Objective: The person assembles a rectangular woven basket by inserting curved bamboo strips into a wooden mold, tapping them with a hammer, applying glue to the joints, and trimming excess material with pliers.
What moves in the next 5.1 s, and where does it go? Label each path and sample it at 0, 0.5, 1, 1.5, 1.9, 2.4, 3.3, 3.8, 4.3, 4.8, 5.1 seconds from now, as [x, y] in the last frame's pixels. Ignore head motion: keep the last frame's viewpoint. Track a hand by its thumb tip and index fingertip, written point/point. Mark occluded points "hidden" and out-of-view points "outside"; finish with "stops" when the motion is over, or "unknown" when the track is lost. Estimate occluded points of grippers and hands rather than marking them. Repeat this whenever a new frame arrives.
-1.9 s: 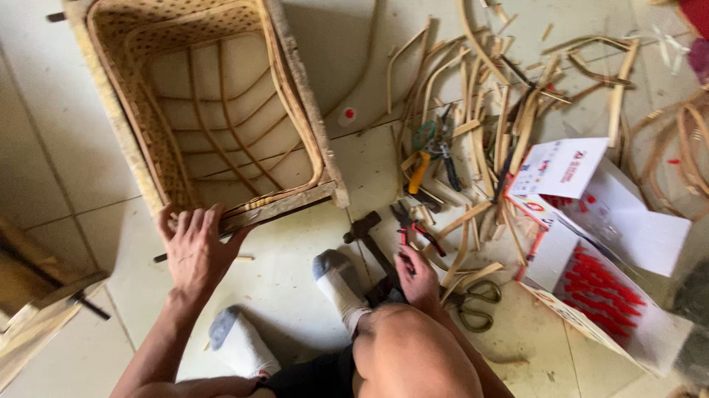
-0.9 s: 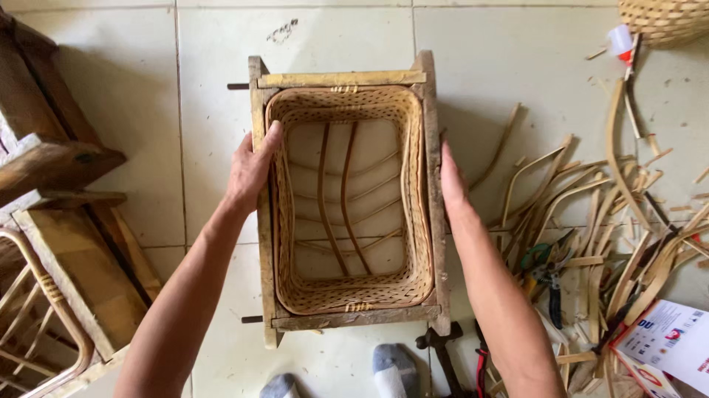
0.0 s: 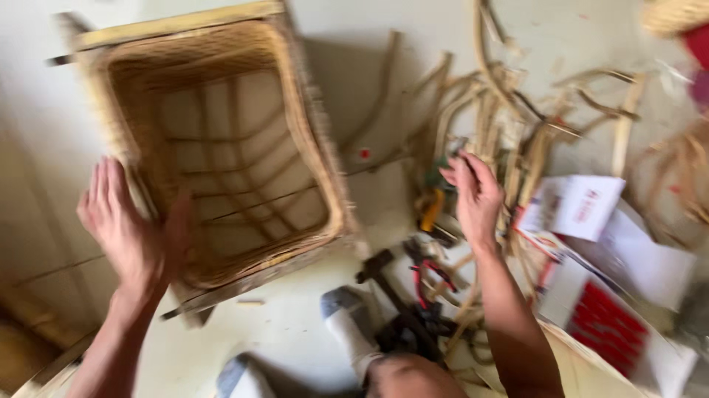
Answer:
wooden mold with woven basket: [216, 155] [216, 155] [216, 155] [216, 155] [216, 155] [216, 155] [216, 155] [216, 155] [249, 139] [246, 136] [241, 136]
wooden-handled knife: [528, 207] [528, 207] [528, 207] [534, 184] [538, 223] [385, 278] [373, 250] [315, 297] [239, 313] [236, 318] [226, 313]
yellow and black pruning shears: [440, 197] [440, 197] [510, 166] [476, 186] stops
left hand: [181, 199]/[119, 170] [285, 268]/[267, 229] [298, 250]/[281, 222] [303, 251]/[286, 225] [307, 268]/[286, 222] [314, 252]/[311, 220] [315, 248]/[324, 214] [141, 242]/[155, 213] [209, 255]/[169, 228] [221, 251]/[177, 228] [218, 250]/[170, 226]
right hand: [461, 167]/[461, 153] [433, 199]/[478, 177] [479, 190]/[506, 175] [514, 212]/[515, 209] [526, 227]/[529, 225] [389, 287]/[375, 244] [386, 258]/[370, 231] [333, 307]/[326, 270] [226, 302]/[235, 274] [254, 305]/[245, 275] [248, 307]/[229, 275]

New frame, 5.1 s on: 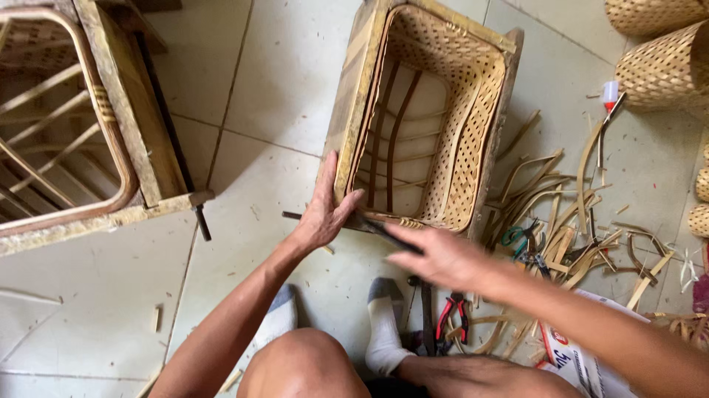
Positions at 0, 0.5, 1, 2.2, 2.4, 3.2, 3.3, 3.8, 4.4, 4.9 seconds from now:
wooden mold with woven basket: [427, 122] [425, 132] [421, 121] [415, 141] [417, 139] [418, 123] [418, 123] [420, 128] [408, 129] [411, 123]
wooden-handled knife: [421, 250] [456, 95] [390, 54] outside outside outside outside [609, 45] [609, 74] [599, 33]
left hand: [359, 193]/[331, 150] [362, 186]/[324, 141] [359, 184]/[326, 145] [361, 109]/[333, 64] [358, 109]/[333, 63] [352, 107]/[335, 52] [352, 106]/[334, 52] [359, 107]/[337, 47] [477, 67]/[450, 30] [475, 64]/[446, 32]
right hand: [390, 254]/[381, 220] [412, 123]/[408, 109] [382, 107]/[398, 100] [450, 11]/[453, 13] outside/[464, 5] outside outside/[438, 3] [553, 33]/[547, 42] [567, 59]/[563, 77] [541, 49]/[545, 57]

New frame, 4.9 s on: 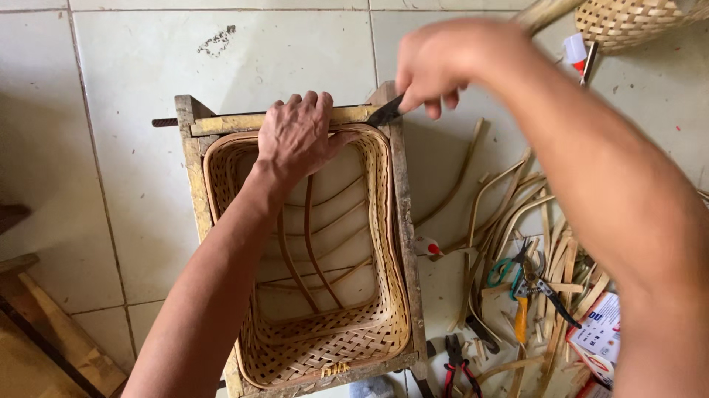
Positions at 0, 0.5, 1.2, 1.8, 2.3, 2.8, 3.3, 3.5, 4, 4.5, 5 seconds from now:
wooden mold with woven basket: [305, 252] [301, 247] [306, 269] [300, 266] stops
wooden-handled knife: [465, 61] [481, 137] [453, 255] [495, 340] outside [488, 385] [530, 376] [529, 367] [502, 321] stops
hammer: [426, 393] [426, 393] [426, 393] [426, 393] [426, 393] [426, 393] [426, 393] [426, 393] outside outside [253, 185]
left hand: [357, 138]/[315, 113] [355, 129]/[317, 101] [402, 243]/[381, 214] [417, 250]/[365, 199] [346, 233]/[295, 173] [233, 261]/[197, 218] [234, 259]/[204, 224] [244, 266]/[194, 228] [230, 248]/[211, 245] [230, 252]/[178, 224] [228, 266]/[191, 220]
right hand: [410, 106]/[421, 108] [434, 139]/[445, 145] [418, 236]/[429, 248] [479, 330]/[470, 314] outside [447, 374]/[456, 388] [515, 395]/[514, 365] [523, 363]/[533, 338] [406, 385]/[425, 369] [469, 372]/[453, 364] [207, 138]/[224, 151]

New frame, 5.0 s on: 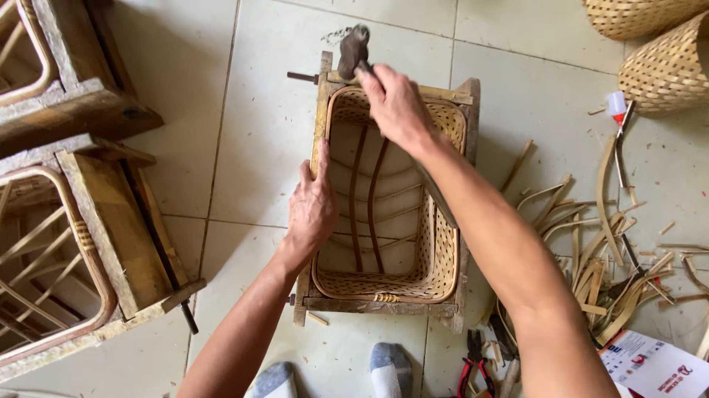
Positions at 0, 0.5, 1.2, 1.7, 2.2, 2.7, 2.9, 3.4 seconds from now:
hammer: [390, 116] [376, 122] [552, 365] [486, 397] [531, 232] [433, 126] [438, 132] [504, 395]
left hand: [322, 194]/[315, 142] [325, 196]/[319, 141] [324, 184]/[313, 179] [378, 321]/[372, 276] [365, 314]/[374, 278] [373, 317]/[384, 289] [378, 318]/[387, 291] [389, 320]/[387, 269]
right hand: [361, 76]/[362, 93] [347, 98]/[355, 112] [543, 319]/[535, 308] [465, 370]/[464, 371] [510, 188]/[492, 182] [409, 91]/[405, 105] [410, 92]/[408, 111] [478, 372]/[486, 357]

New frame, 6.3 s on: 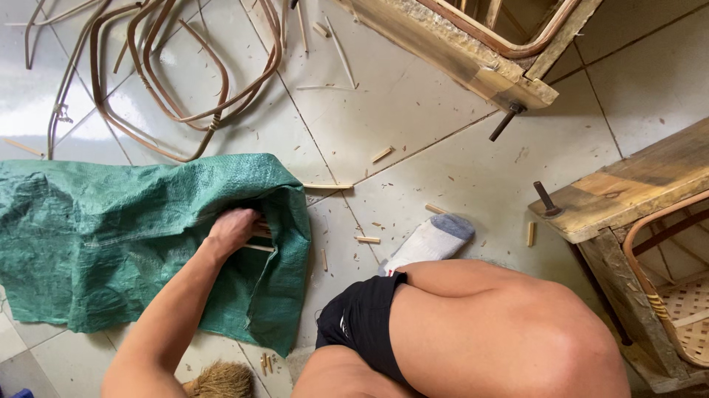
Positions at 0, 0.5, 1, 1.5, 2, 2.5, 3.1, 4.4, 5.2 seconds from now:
long bent bamboo strip: hidden [257, 240] [284, 211] [521, 203] [651, 364] [534, 331] outside [689, 330] [651, 345]
left hand: [253, 224]/[256, 222] [257, 230]/[260, 238] [340, 202]/[345, 210] [474, 201]/[492, 201] [373, 166]/[379, 149] outside outside outside [620, 318]/[592, 285]

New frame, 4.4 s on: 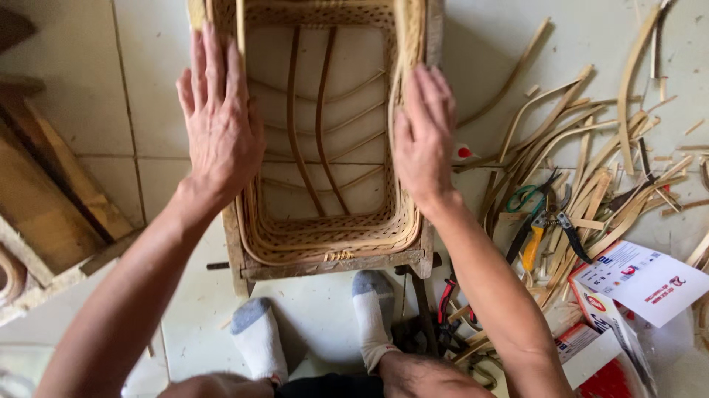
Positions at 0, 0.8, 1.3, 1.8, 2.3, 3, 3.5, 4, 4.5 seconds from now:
long bent bamboo strip: [327, 238] [339, 261] [342, 263] [346, 276] [321, 277] [350, 269] [343, 273] [335, 274] [334, 281]
left hand: [242, 107]/[226, 43] [320, 260]/[279, 276] [318, 263]/[278, 278] [341, 284]/[331, 267] [401, 279]/[400, 270] [373, 9]/[366, 2] [308, 63]/[313, 65] [324, 56]/[334, 51] [361, 67]/[359, 1]
right hand: [400, 107]/[409, 72] [400, 143]/[410, 106] [401, 147]/[408, 112] [402, 152]/[411, 115] [401, 153]/[411, 118] [405, 155]/[413, 119] [380, 163]/[439, 120] [396, 108]/[417, 91] [400, 114]/[432, 91]

